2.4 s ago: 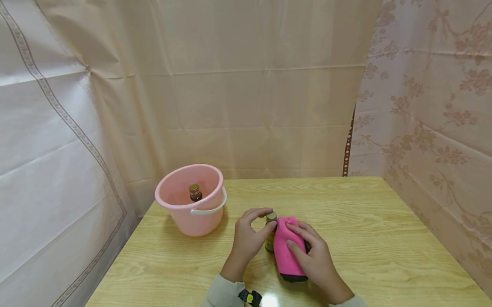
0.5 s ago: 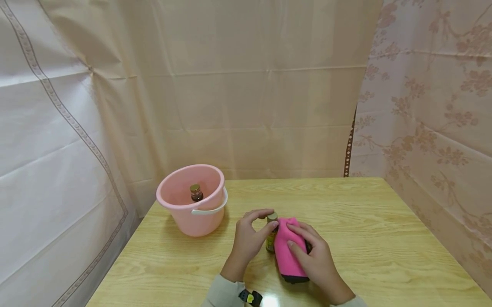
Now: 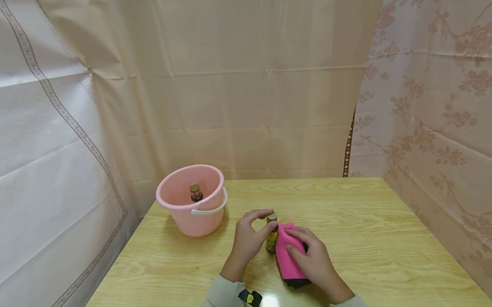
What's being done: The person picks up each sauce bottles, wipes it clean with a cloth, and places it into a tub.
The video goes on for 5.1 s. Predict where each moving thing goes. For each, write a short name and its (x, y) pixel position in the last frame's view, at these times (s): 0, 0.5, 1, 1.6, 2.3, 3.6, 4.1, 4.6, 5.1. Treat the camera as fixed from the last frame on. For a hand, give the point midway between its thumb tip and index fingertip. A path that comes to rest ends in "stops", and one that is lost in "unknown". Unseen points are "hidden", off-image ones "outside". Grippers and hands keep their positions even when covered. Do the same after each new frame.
small sauce bottle with yellow label: (271, 235) (272, 235) (271, 235) (271, 236) (271, 235) (271, 235) (272, 234) (271, 233) (267, 215)
left hand: (276, 217) (276, 217) (276, 217) (276, 217) (276, 217) (276, 217) (276, 217) (276, 213) (268, 194)

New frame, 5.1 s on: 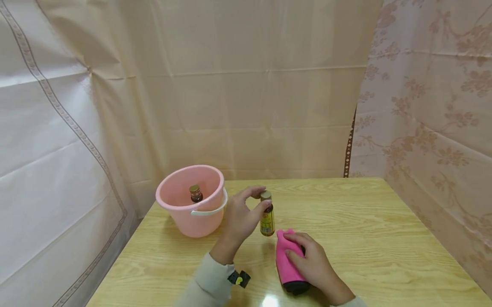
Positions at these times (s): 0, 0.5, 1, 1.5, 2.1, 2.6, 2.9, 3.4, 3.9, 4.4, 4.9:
small sauce bottle with yellow label: (267, 216) (251, 191) (220, 165) (205, 156) (200, 164) (195, 176) (192, 179) (191, 186) (190, 188) (187, 193) (187, 193)
left hand: (268, 195) (249, 169) (218, 141) (201, 133) (196, 143) (191, 155) (191, 163) (191, 175) (192, 179) (191, 174) (187, 172)

